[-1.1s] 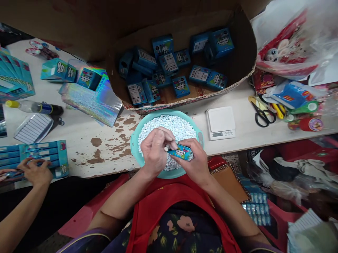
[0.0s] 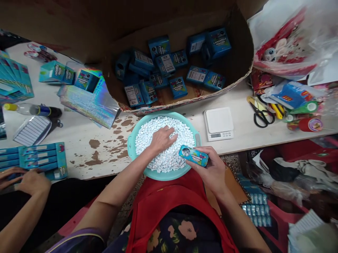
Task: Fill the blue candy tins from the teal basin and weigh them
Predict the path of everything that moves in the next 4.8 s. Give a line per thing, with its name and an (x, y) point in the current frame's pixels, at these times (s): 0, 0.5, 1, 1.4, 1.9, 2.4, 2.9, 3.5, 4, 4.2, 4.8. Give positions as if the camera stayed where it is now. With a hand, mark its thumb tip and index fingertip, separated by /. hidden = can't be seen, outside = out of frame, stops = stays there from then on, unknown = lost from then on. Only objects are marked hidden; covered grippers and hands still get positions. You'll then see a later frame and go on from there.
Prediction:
blue candy tin: (194, 156) (182, 154) (179, 156) (177, 152) (175, 156) (184, 157) (220, 139) (228, 118) stops
blue candy tin: (148, 92) (148, 92) (148, 92) (148, 92) (148, 92) (148, 92) (148, 92) (148, 92) (158, 98) (156, 93) (232, 149)
left hand: (176, 134)/(174, 133) (160, 135)/(160, 137) (162, 133)/(160, 135) (162, 135)/(160, 137) (159, 138)/(160, 141) (151, 126)/(152, 130) (171, 131)/(166, 125) (161, 88)/(151, 85) (157, 94)/(152, 93) (153, 95)/(145, 95) (172, 140)/(172, 136)
right hand: (189, 161)/(195, 151) (177, 159)/(182, 150) (170, 159)/(175, 150) (170, 159)/(176, 150) (169, 158)/(173, 150) (177, 163)/(183, 150) (216, 144)/(226, 135) (244, 130)/(257, 126) (245, 140)/(250, 138) (237, 142)/(241, 138) (236, 151)/(241, 147)

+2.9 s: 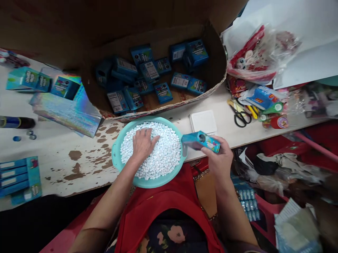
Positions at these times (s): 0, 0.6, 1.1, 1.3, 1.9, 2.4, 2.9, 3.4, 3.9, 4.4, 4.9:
blue candy tin: (202, 141) (210, 121) stops
blue candy tin: (133, 98) (133, 98) (141, 104) (137, 101) (215, 150) (214, 150) (224, 155) (226, 158) stops
left hand: (157, 136)/(152, 131) (145, 94)/(134, 92) (141, 100)/(135, 100) (133, 103)/(125, 103) (159, 145)/(159, 142) (153, 130)/(154, 136) (203, 121)/(205, 121) (207, 115)/(211, 117) (212, 112)/(214, 110) (190, 123)/(193, 124) (213, 115)/(210, 119)
right hand: (198, 147)/(207, 138) (225, 131)/(236, 127) (226, 141)/(230, 138) (218, 143)/(222, 139) (218, 152)/(223, 148) (217, 152)/(222, 148) (228, 158)/(231, 155) (231, 159)/(232, 158) stops

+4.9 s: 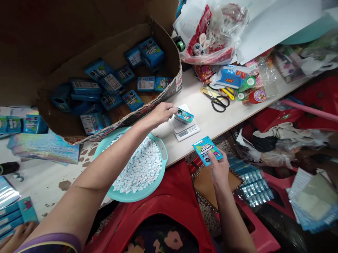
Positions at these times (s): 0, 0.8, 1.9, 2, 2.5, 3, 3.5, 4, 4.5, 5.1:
blue candy tin: (184, 116) (184, 116) (184, 116) (184, 116) (184, 116) (185, 116) (72, 178) (54, 181) (48, 186) (48, 186)
blue candy tin: (208, 150) (204, 151) (204, 150) (204, 150) (208, 151) (205, 151) (196, 151) (183, 153) (184, 156) (146, 166)
left hand: (178, 111)/(176, 115) (173, 109)/(180, 107) (137, 140)/(139, 144) (147, 137)/(148, 140) (177, 112)/(182, 114) (177, 117)/(175, 119) (62, 184)/(52, 194) (63, 180)/(49, 194) (115, 158)/(113, 152) (121, 150)/(125, 154)
right hand: (210, 152)/(215, 149) (207, 152)/(212, 149) (206, 151)/(211, 147) (206, 150)/(211, 147) (211, 152)/(215, 149) (213, 151)/(206, 149) (192, 156)/(201, 149) (179, 156)/(186, 148) (180, 158)/(187, 149) (139, 174)/(147, 158)

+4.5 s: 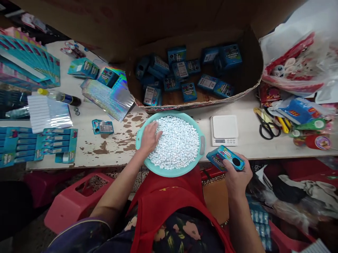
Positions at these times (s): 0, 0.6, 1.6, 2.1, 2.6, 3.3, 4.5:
blue candy tin: (226, 159) (198, 150) (179, 151) (194, 155) (195, 156) (182, 151) (180, 150)
left hand: (160, 132)/(158, 126) (175, 127)/(172, 132) (167, 149)/(177, 134) (177, 134)/(179, 123) (179, 135)/(176, 135) (172, 129)/(170, 131) (172, 125)/(173, 137)
right hand: (223, 158)/(230, 154) (191, 153)/(198, 144) (179, 138)/(182, 132) (192, 152)/(194, 134) (196, 150)/(196, 142) (175, 154)/(180, 145) (175, 152)/(180, 142)

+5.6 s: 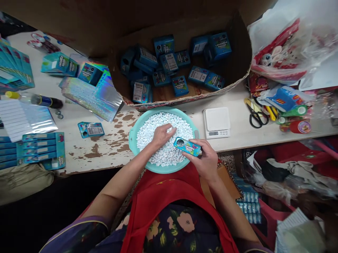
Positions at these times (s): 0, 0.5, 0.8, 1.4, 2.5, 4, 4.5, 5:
blue candy tin: (187, 147) (183, 148) (179, 149) (181, 148) (173, 149) (175, 139) (224, 121) (224, 121)
left hand: (176, 128)/(172, 131) (164, 126)/(163, 129) (168, 126)/(167, 129) (166, 127)/(159, 126) (161, 133)/(156, 139) (151, 136)/(159, 129) (177, 134)/(174, 131) (173, 131)/(173, 131)

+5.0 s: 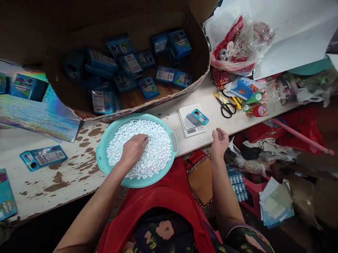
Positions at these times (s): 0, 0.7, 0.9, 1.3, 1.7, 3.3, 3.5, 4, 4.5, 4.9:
blue candy tin: (198, 118) (198, 118) (198, 118) (194, 123) (177, 137) (63, 151) stops
blue candy tin: (148, 87) (148, 87) (148, 87) (148, 87) (148, 87) (154, 84) (175, 96) (173, 150) (160, 153) (152, 159)
left hand: (148, 140)/(148, 139) (142, 136)/(140, 136) (144, 140)/(145, 138) (146, 131)/(150, 130) (155, 132)/(161, 131) (118, 152)/(111, 144) (129, 145)/(121, 139) (137, 135)/(137, 137) (118, 136)/(125, 140) (118, 142)/(120, 143)
right hand: (215, 130)/(218, 129) (208, 133)/(210, 131) (201, 129)/(210, 123) (190, 129)/(196, 120) (178, 142)/(176, 132) (136, 69)/(147, 68) (164, 97)/(166, 69) (172, 152)/(168, 129) (153, 161)/(155, 148) (143, 165)/(141, 154)

